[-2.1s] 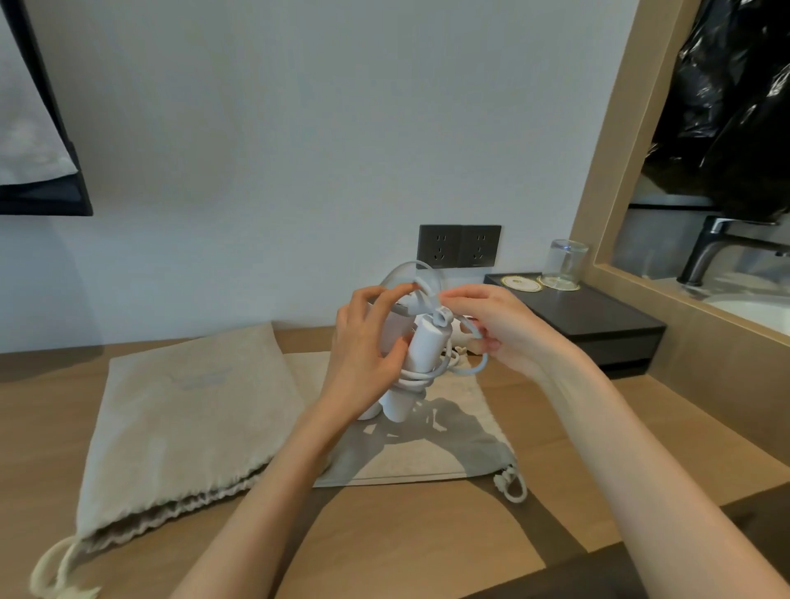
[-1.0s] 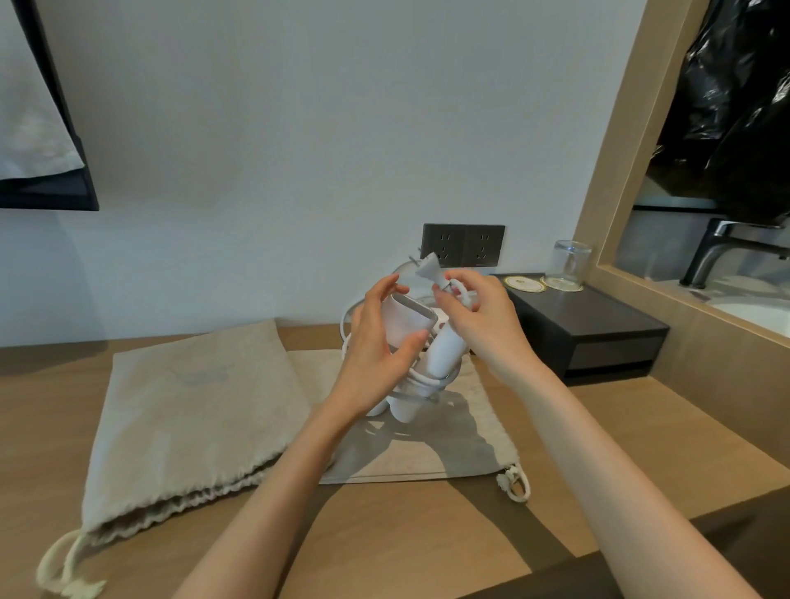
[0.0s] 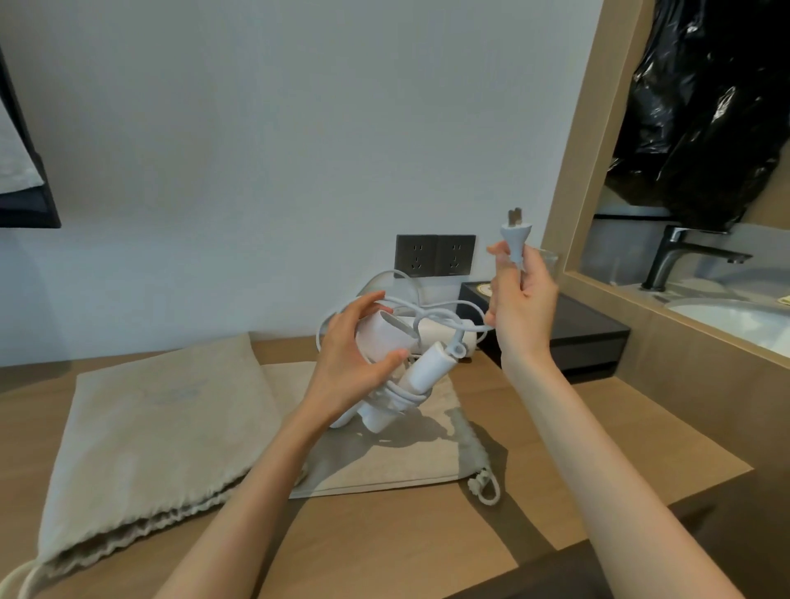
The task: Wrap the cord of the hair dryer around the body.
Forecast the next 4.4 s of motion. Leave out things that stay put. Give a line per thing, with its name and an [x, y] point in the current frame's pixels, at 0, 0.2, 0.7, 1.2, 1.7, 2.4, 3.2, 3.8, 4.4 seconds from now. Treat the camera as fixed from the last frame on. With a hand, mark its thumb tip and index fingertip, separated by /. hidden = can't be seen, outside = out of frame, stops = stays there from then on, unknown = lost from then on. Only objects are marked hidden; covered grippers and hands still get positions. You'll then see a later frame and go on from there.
white folding hair dryer with cord: [389, 366] [374, 371] [397, 389] [393, 388] [399, 395] [400, 391] [395, 377] [393, 375] [384, 373]
left hand: [407, 353]/[387, 296] [399, 357]/[382, 308] [408, 428]/[399, 340] [409, 429]/[390, 359] [412, 410]/[397, 365] [422, 403]/[400, 345] [413, 389]/[381, 335] [411, 389]/[378, 327] [400, 381]/[370, 331]
right hand: [504, 252]/[488, 250] [490, 281]/[470, 292] [503, 325]/[490, 343] [512, 323]/[500, 338] [540, 332]/[524, 336] [520, 299]/[511, 302] [502, 294]/[493, 301] [482, 349]/[465, 352] [438, 346]/[433, 339]

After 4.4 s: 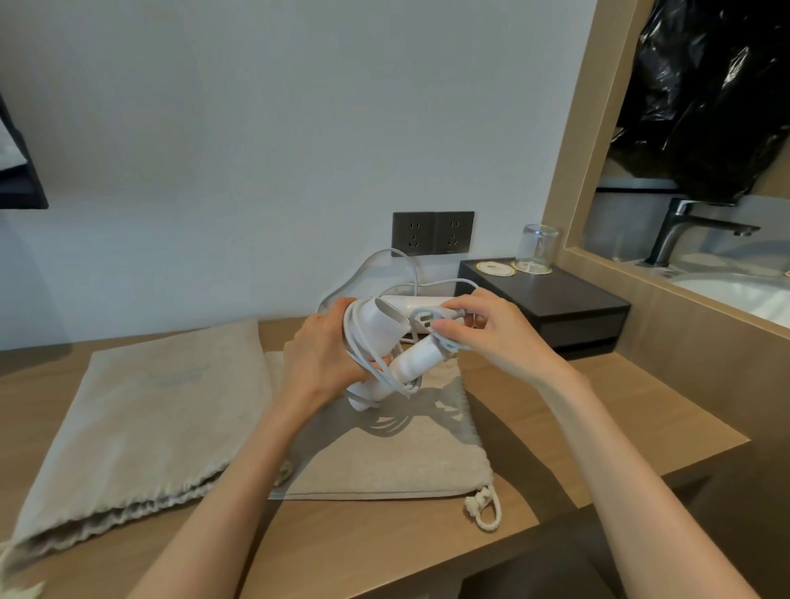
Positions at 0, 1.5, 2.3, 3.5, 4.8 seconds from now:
white folding hair dryer with cord: [379, 350] [372, 346] [373, 343] [401, 364] [528, 380]
left hand: [395, 358]/[364, 309] [391, 352]/[354, 316] [394, 347]/[364, 310] [361, 340]/[344, 316] [491, 346]/[452, 316]
right hand: [432, 322]/[428, 315] [424, 318]/[428, 286] [407, 290]/[390, 295] [463, 336]/[464, 309] [560, 353]/[561, 345]

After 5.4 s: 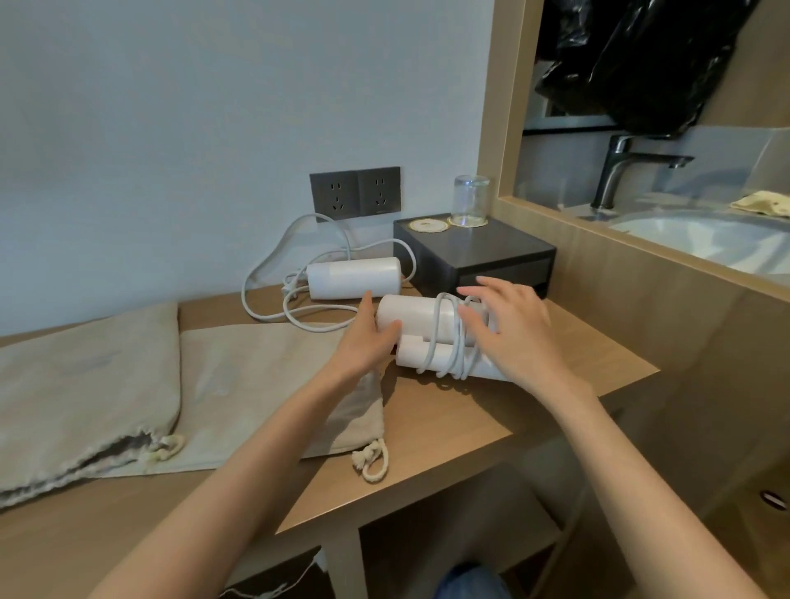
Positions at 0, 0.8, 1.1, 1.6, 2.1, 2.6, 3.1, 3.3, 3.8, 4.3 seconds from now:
white folding hair dryer with cord: [442, 336] [459, 334] [477, 329] [446, 324] stops
white folding hair dryer with cord: [354, 278] [354, 278] [354, 278] [354, 278] [350, 278] [350, 280] [293, 281] [285, 285] [307, 305] [290, 325]
left hand: [399, 320]/[367, 287] [358, 358]/[353, 339] [357, 359]/[353, 342] [283, 343]/[288, 328] [257, 341]/[266, 326] [256, 328]/[264, 308] [234, 295]/[228, 267] [219, 305]/[217, 267] [174, 290]/[187, 270] [179, 317]/[182, 289]
right hand: [463, 304]/[460, 283] [416, 341]/[416, 292] [437, 339]/[435, 292] [347, 314]/[344, 285] [335, 302]/[326, 259] [325, 308]/[327, 265] [245, 252]/[281, 268] [249, 242]/[259, 274] [283, 259]/[278, 288] [236, 295]/[255, 303]

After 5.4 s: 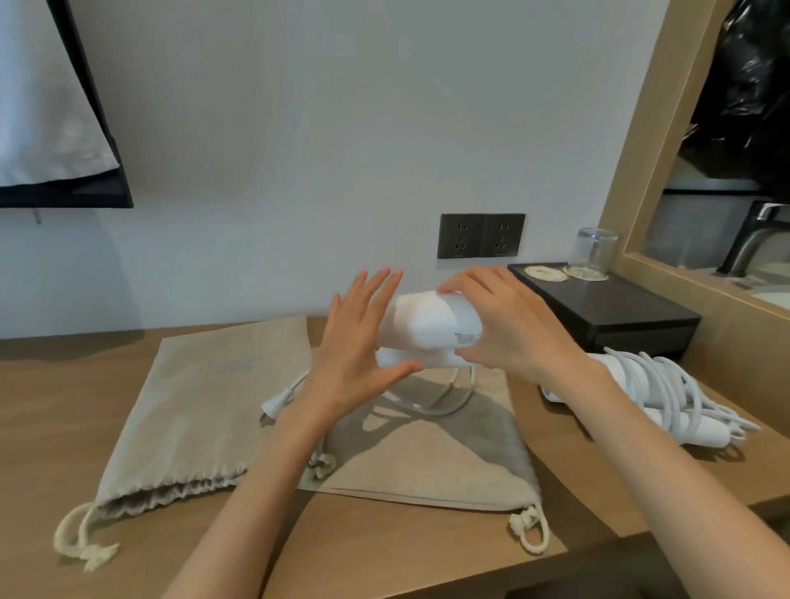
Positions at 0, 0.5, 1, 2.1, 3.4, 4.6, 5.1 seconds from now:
white folding hair dryer with cord: [426, 329] [369, 275] [354, 294] [337, 293] [373, 315] [357, 296] [332, 289]
left hand: [425, 358]/[395, 268] [391, 295]/[334, 259] [355, 291]/[319, 278] [311, 285]/[299, 282] [360, 310]/[333, 285] [323, 288]/[325, 295] [299, 285]/[306, 301]
right hand: [460, 347]/[442, 290] [416, 273]/[438, 226] [393, 290]/[384, 262] [437, 287]/[425, 269] [427, 323]/[429, 297] [446, 262]/[430, 249] [408, 313]/[393, 271]

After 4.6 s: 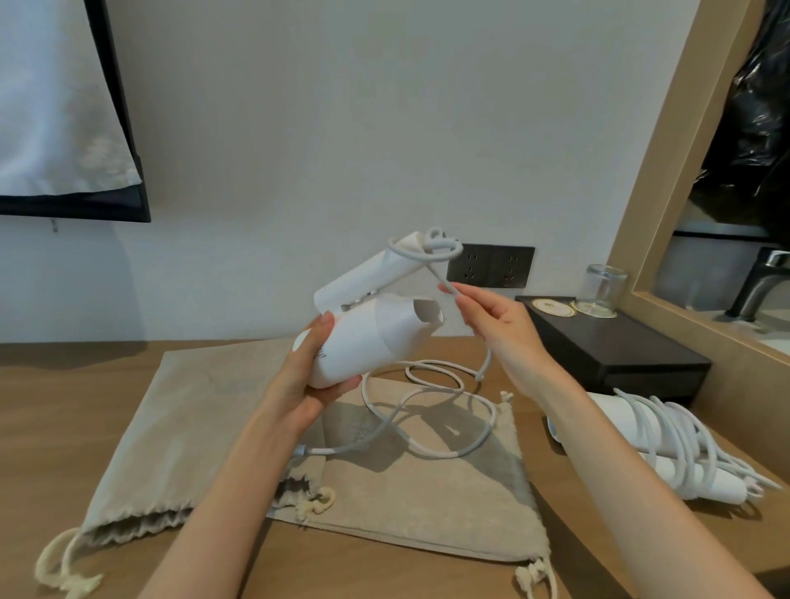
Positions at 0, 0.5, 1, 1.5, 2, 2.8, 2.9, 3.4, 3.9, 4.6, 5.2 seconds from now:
white folding hair dryer with cord: [368, 324] [343, 315] [283, 314] [360, 330] [401, 375] [380, 338] [380, 337] [399, 366] [386, 397] [344, 355] [349, 367]
left hand: [334, 314]/[335, 320] [310, 310]/[315, 325] [260, 307]/[248, 324] [354, 330]/[317, 312] [379, 372]/[371, 339] [356, 326]/[351, 329] [352, 326]/[352, 328] [398, 366]/[379, 322] [397, 354]/[398, 346] [327, 314]/[314, 287] [332, 318]/[313, 280]
right hand: [459, 295]/[443, 281] [418, 343]/[405, 300] [421, 363]/[417, 363] [415, 351]/[436, 345] [446, 336]/[465, 332] [437, 326]/[429, 275] [451, 318]/[428, 273] [439, 296]/[433, 293] [428, 300]/[410, 310] [432, 336]/[412, 339] [442, 348]/[434, 345]

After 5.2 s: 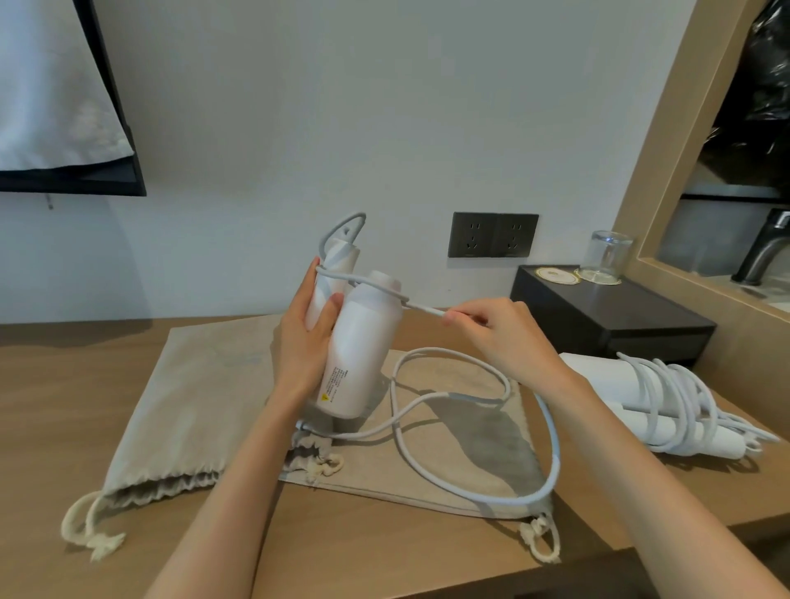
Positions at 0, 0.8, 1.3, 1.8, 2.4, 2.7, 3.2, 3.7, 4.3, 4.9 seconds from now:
white folding hair dryer with cord: [353, 336] [378, 353] [395, 371] [398, 372] [404, 347] [387, 336] [344, 330] [328, 331] [375, 364] [394, 376]
left hand: [335, 288]/[314, 250] [389, 330]/[399, 293] [417, 352]/[405, 330] [407, 354]/[411, 337] [405, 325]/[405, 280] [373, 296]/[355, 252] [323, 291]/[302, 264] [318, 300]/[305, 261] [402, 338]/[408, 310] [412, 356]/[417, 339]
right hand: [446, 315]/[438, 313] [426, 364]/[434, 351] [418, 341]/[436, 324] [429, 309]/[442, 321] [434, 257]/[441, 284] [443, 275]/[427, 285] [434, 322]/[424, 322] [441, 321]/[446, 326] [405, 338]/[413, 335] [437, 287]/[443, 278]

